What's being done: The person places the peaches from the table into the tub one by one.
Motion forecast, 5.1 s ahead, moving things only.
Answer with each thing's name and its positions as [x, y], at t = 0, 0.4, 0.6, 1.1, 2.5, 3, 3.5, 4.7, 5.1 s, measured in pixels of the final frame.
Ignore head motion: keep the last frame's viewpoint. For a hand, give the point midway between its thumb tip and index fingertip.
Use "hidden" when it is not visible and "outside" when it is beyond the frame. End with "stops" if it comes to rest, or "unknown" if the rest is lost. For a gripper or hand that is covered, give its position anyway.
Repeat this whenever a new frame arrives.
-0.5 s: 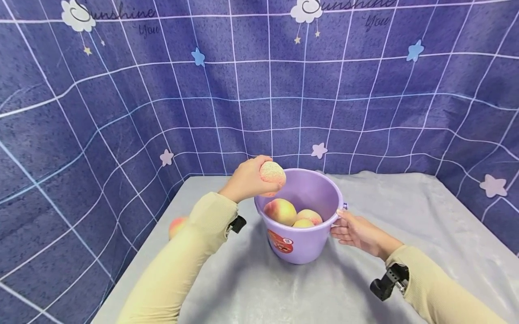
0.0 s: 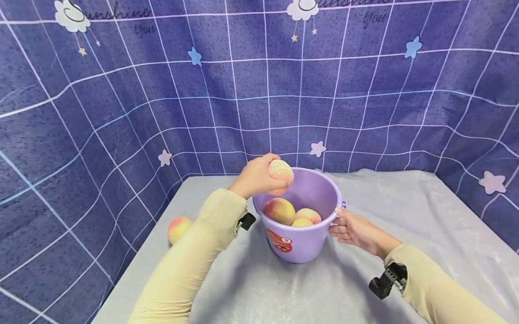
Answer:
pink speckled peach: [280, 176] [285, 179] [287, 180] [296, 182] [305, 185] [305, 186] [306, 187] [294, 199] [294, 199]
left hand: [279, 172] [285, 176] [288, 177] [297, 178] [307, 181] [307, 182] [307, 181] [269, 187] [247, 191]

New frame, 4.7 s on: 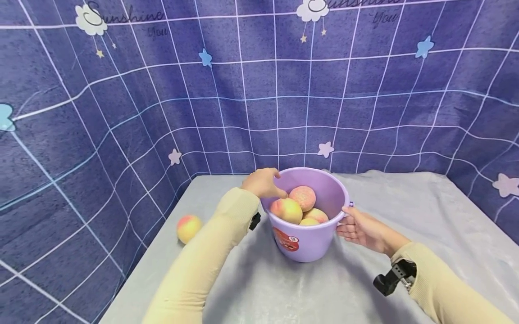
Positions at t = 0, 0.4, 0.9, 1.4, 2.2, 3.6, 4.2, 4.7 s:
yellow peach with a red blush: [190, 229] [190, 229] [190, 229] [190, 229] [191, 229] [194, 229] [197, 226] [205, 215]
left hand: [278, 186] [255, 190] [221, 199] [201, 211] [188, 224] [194, 229] [197, 222] [204, 210]

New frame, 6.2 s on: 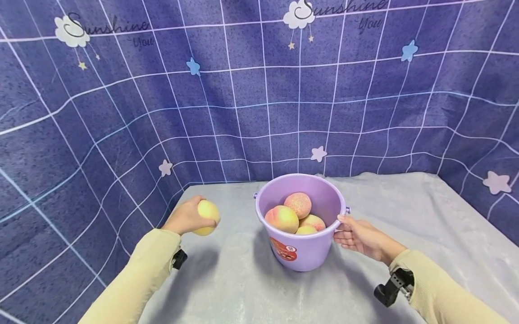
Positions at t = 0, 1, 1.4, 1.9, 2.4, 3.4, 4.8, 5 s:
yellow peach with a red blush: [205, 218] [232, 201] [241, 196] [254, 195] [265, 193] [288, 188] [312, 193] [313, 192]
left hand: [205, 212] [229, 195] [241, 189] [253, 190] [264, 187] [287, 182] [312, 189] [314, 189]

